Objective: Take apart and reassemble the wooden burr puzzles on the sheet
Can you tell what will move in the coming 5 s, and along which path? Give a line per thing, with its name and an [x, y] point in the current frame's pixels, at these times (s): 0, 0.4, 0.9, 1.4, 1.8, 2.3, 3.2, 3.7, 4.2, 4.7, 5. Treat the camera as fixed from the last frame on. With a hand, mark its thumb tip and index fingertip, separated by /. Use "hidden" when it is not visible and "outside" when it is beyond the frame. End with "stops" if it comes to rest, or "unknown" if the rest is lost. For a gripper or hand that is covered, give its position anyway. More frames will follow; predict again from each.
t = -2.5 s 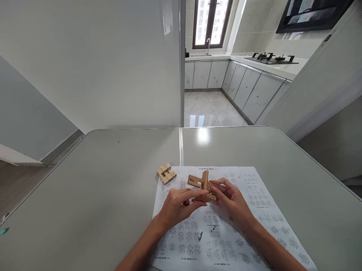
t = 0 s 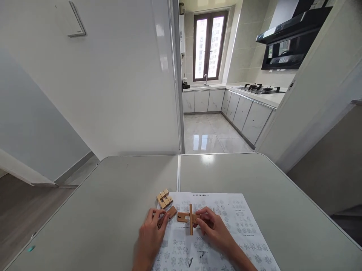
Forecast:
brown flat wooden piece with closed slot: [191, 219] [190, 221] [192, 225] [188, 230] [183, 236] [180, 239] [179, 247] [179, 255] [176, 235] [173, 256] [176, 257]
brown flat notched piece with black mark: [188, 218] [187, 220] [189, 224] [186, 228] [181, 232] [177, 236] [180, 242] [182, 248] [183, 234] [179, 252] [184, 253]
left hand: [166, 214]/[166, 215] [179, 228]/[177, 213] [197, 249]/[190, 208] [191, 252]/[185, 213] [184, 258]/[181, 215] [180, 263]/[174, 220] [177, 268]/[172, 227] outside/[171, 233] [175, 260]/[162, 224] [161, 240]/[181, 243] [168, 246]/[184, 248]
right hand: [198, 218]/[196, 218] [197, 220]/[196, 220] [199, 222]/[198, 222] [196, 224]/[196, 225] [191, 227]/[193, 229] [187, 230]/[188, 232] [190, 231]/[188, 234] [192, 235]/[189, 240] [195, 230]/[192, 234] [193, 243]/[189, 247] [196, 244]/[193, 249]

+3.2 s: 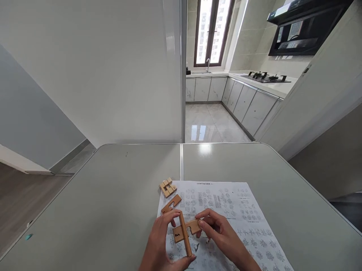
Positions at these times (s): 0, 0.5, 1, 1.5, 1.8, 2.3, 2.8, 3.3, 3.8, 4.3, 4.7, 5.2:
brown flat wooden piece with closed slot: [185, 234] [186, 240] [184, 223] [182, 243] [187, 242] [174, 238] [153, 209] [160, 206] [160, 207] stops
brown flat notched piece with black mark: [187, 230] [189, 236] [190, 222] [188, 240] [193, 240] [193, 235] [179, 225] [172, 221] stops
left hand: [185, 254]/[179, 216] [186, 261]/[178, 222] [184, 249]/[169, 213] [169, 229]/[189, 231] [175, 235]/[191, 235] [169, 230]/[178, 229] [155, 204]/[154, 213] [162, 200]/[157, 212] [161, 199]/[156, 201] [154, 181]/[153, 181] [154, 182]/[153, 183] [155, 183]/[154, 185]
right hand: [199, 220]/[195, 221] [200, 224]/[196, 227] [204, 219]/[199, 221] [203, 231]/[198, 235] [207, 233]/[201, 237] [206, 226]/[201, 231] [188, 216]/[186, 221] [181, 215]/[179, 216] [181, 215]/[178, 210] [200, 195]/[198, 198] [201, 196]/[198, 200] [201, 197]/[198, 201]

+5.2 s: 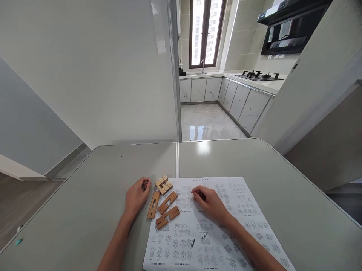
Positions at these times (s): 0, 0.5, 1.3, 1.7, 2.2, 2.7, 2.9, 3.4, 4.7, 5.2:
pale notched wooden block: [167, 182] [167, 182] [167, 182] [167, 182] [167, 182] [167, 182] [167, 182] [168, 182] [168, 183] [184, 189]
pale notched wooden block: [160, 187] [160, 187] [160, 187] [160, 187] [160, 187] [160, 187] [160, 188] [161, 188] [161, 190] [175, 202]
pale notched wooden key block: [164, 185] [164, 185] [164, 185] [164, 185] [164, 185] [164, 185] [164, 185] [165, 185] [164, 186] [181, 199]
left hand: [150, 182]/[149, 184] [150, 182]/[150, 184] [149, 182]/[149, 184] [149, 182]/[149, 184] [150, 182]/[150, 184] [152, 181]/[151, 183] [160, 183]/[158, 180] [169, 189]/[164, 177] [168, 188]/[164, 178] [184, 205]/[183, 188]

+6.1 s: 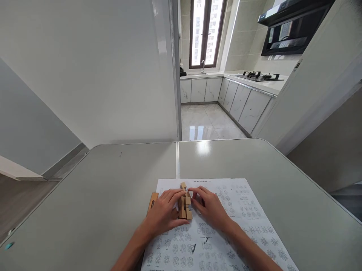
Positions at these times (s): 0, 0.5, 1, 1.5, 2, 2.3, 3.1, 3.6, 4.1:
pale notched wooden block: [186, 193] [187, 191] [192, 191] [192, 191] [191, 192] [185, 196] [184, 200] [182, 199] [171, 191]
pale notched wooden block: [182, 209] [181, 198] [164, 193] [172, 189] [175, 191] [180, 192] [185, 193] [188, 196] [174, 189]
left hand: [187, 224]/[188, 194] [183, 207]/[180, 191] [164, 182]/[169, 200] [174, 192]/[179, 189] [179, 195]/[180, 200] [184, 201]/[187, 197] [187, 206]/[180, 206] [186, 202]/[182, 207] [172, 189]/[174, 195]
right hand: [194, 199]/[187, 192] [192, 198]/[188, 196] [200, 194]/[195, 192] [200, 187]/[193, 191] [199, 190]/[191, 194] [192, 198]/[188, 200] [189, 201]/[193, 206] [185, 206]/[191, 210] [188, 214]/[188, 208]

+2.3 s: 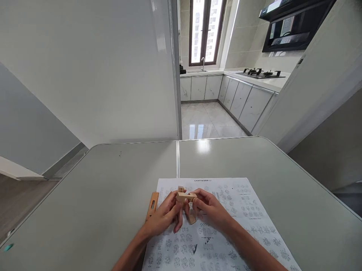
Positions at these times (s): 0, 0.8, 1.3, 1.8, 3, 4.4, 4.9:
pale notched wooden block: [186, 196] [185, 200] [183, 199] [171, 192] [182, 196] [181, 200] [185, 203]
pale notched wooden block: [181, 192] [186, 192] [189, 196] [175, 189] [175, 195] [176, 200] [182, 200]
pale notched wooden key block: [191, 215] [191, 215] [191, 215] [186, 208] [191, 200] [187, 202] [188, 200]
left hand: [185, 202]/[188, 198] [189, 206]/[181, 207] [187, 202]/[183, 207] [173, 189]/[175, 196] [178, 194]/[180, 191] [182, 198]/[181, 195] [190, 214]/[186, 191]
right hand: [193, 198]/[189, 201] [190, 202]/[194, 207] [186, 207]/[193, 211] [189, 214]/[189, 209] [193, 200]/[190, 197] [191, 207]/[186, 201] [192, 204]/[188, 200]

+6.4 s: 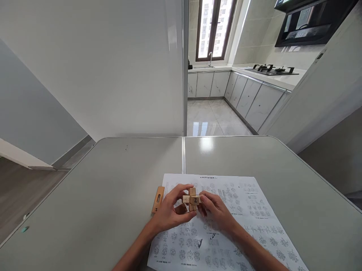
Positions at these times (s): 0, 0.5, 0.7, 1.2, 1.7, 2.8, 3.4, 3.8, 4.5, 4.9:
brown flat wooden piece with side notch: hidden hidden hidden hidden [171, 198] [184, 199] stops
brown flat wooden piece with closed slot: [158, 199] [158, 199] [158, 199] hidden hidden [176, 208] [174, 209] [174, 207] [167, 207] [166, 207]
brown flat notched piece with black mark: [176, 213] [176, 213] [176, 213] [176, 213] [176, 213] [182, 224] [181, 225] [181, 222] [183, 219] [182, 208]
pale notched wooden block: [192, 199] [212, 176] [225, 172] [235, 174] [238, 178] stops
pale notched wooden block: [187, 199] [209, 174] [223, 171] [233, 175] [234, 179] stops
pale notched wooden key block: [195, 199] [215, 175] [229, 172] [240, 175] [242, 181] stops
left hand: [194, 213]/[194, 188] [188, 200]/[189, 182] [188, 199]/[189, 186] [182, 187]/[183, 183] [169, 177]/[170, 178] [181, 191]/[181, 193] [180, 190]/[179, 194] [179, 188]/[178, 196] [169, 176]/[171, 188] [164, 174]/[166, 189]
right hand: [201, 195]/[202, 210] [218, 179]/[216, 190] [226, 176]/[226, 180] [233, 174]/[228, 175] [233, 176]/[228, 178] [188, 229]/[186, 218] [189, 230]/[188, 221] [189, 227]/[188, 219] [189, 222]/[193, 220] [190, 207]/[194, 212]

